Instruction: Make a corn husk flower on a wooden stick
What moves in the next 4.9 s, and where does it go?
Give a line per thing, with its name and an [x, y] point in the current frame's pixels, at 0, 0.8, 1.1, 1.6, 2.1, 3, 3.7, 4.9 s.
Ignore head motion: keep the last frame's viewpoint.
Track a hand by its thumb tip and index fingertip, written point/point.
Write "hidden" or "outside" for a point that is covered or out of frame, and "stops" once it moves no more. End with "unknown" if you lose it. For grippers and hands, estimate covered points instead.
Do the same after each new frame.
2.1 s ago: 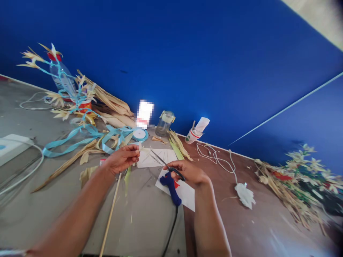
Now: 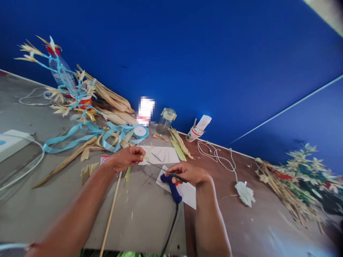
black-handled scissors: [168, 171] [163, 147] [154, 150] hidden hidden hidden [157, 149] [157, 149]
small pale corn husk piece: [147, 154] [145, 146] [144, 145] [146, 148] [148, 148] [149, 152] [148, 149] [149, 152]
left hand: [146, 159]/[144, 155] [145, 147]/[143, 145] [144, 146]/[142, 144] [146, 146]/[144, 145] [147, 146]/[146, 144] [151, 151]/[147, 152] [153, 154]/[148, 155] [151, 150]/[147, 150]
right hand: [169, 182]/[164, 178] [161, 152]/[163, 151] [155, 153]/[157, 151] [149, 146]/[149, 143] [153, 145]/[153, 147] [151, 147]/[151, 148] [154, 147]/[152, 150] [150, 156]/[150, 158]

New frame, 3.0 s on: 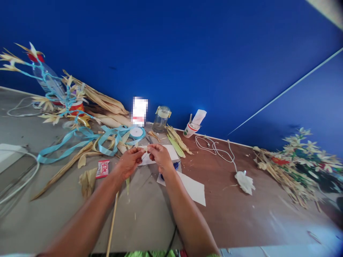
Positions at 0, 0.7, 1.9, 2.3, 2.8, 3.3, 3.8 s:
blue hot glue gun: [175, 167] [175, 167] [175, 167] [175, 167] [171, 175] [175, 167] [158, 167]
right hand: [148, 147]/[148, 148] [150, 147]/[150, 150] [148, 156]/[148, 158] [156, 160]/[157, 159] [170, 184]/[177, 168] [173, 177]/[175, 159] [155, 178]/[156, 175]

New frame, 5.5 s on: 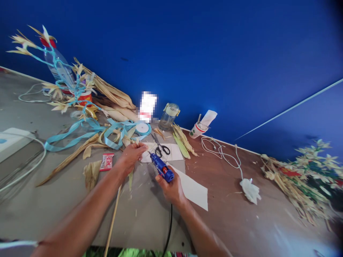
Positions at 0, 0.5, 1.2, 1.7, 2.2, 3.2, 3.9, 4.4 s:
blue hot glue gun: [162, 167] [162, 167] [163, 168] [163, 169] [163, 169] [176, 173] [169, 176] [169, 176]
small pale corn husk piece: [148, 149] [148, 149] [148, 149] [148, 150] [148, 148] [149, 148] [150, 149] [153, 154]
left hand: [150, 146]/[146, 149] [151, 147]/[147, 150] [150, 147]/[146, 149] [150, 147]/[146, 150] [150, 147]/[145, 148] [150, 148]/[147, 150] [154, 151]/[149, 153] [157, 155]/[152, 160]
right hand: [156, 175]/[162, 177] [156, 175]/[162, 176] [157, 175]/[161, 176] [157, 175]/[162, 176] [156, 176]/[162, 177] [178, 177]/[180, 169] [181, 164]/[179, 160] [154, 154]/[154, 156]

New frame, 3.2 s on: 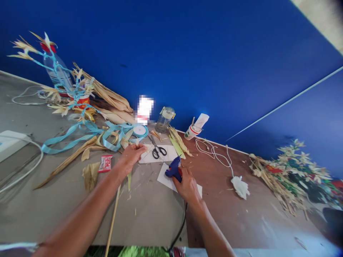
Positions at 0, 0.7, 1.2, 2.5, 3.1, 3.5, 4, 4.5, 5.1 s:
small pale corn husk piece: [147, 148] [149, 149] [151, 154] [152, 147] [154, 147] stops
left hand: [149, 149]/[146, 150] [152, 151]/[148, 154] [155, 156]/[150, 160] [153, 149]/[150, 149] [155, 152]/[152, 151] stops
right hand: [175, 177]/[177, 169] [178, 164]/[176, 160] [153, 155]/[152, 157] [166, 144]/[166, 146] [163, 144]/[162, 148] stops

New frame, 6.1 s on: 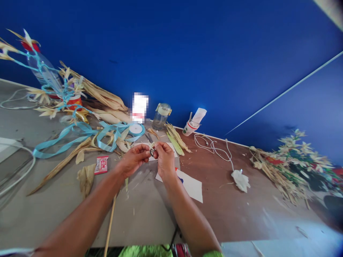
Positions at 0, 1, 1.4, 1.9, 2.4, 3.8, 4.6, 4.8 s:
right hand: [156, 143]/[155, 146] [154, 145]/[154, 146] [152, 148]/[154, 149] [156, 141]/[153, 148] [149, 149]/[152, 149] [147, 147]/[148, 147] [149, 148]/[149, 151] [149, 148]/[150, 151]

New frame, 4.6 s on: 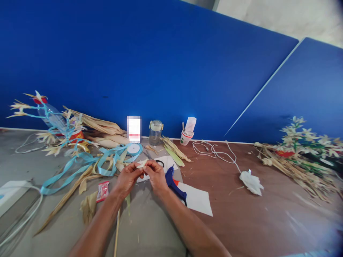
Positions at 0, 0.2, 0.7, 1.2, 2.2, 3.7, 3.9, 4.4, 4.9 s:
right hand: [144, 166]/[144, 169] [144, 167]/[145, 169] [144, 167]/[146, 169] [151, 160]/[149, 165] [146, 165]/[147, 167] [149, 163]/[149, 164] [152, 161]/[151, 161] [145, 167]/[147, 167] [147, 166]/[148, 166]

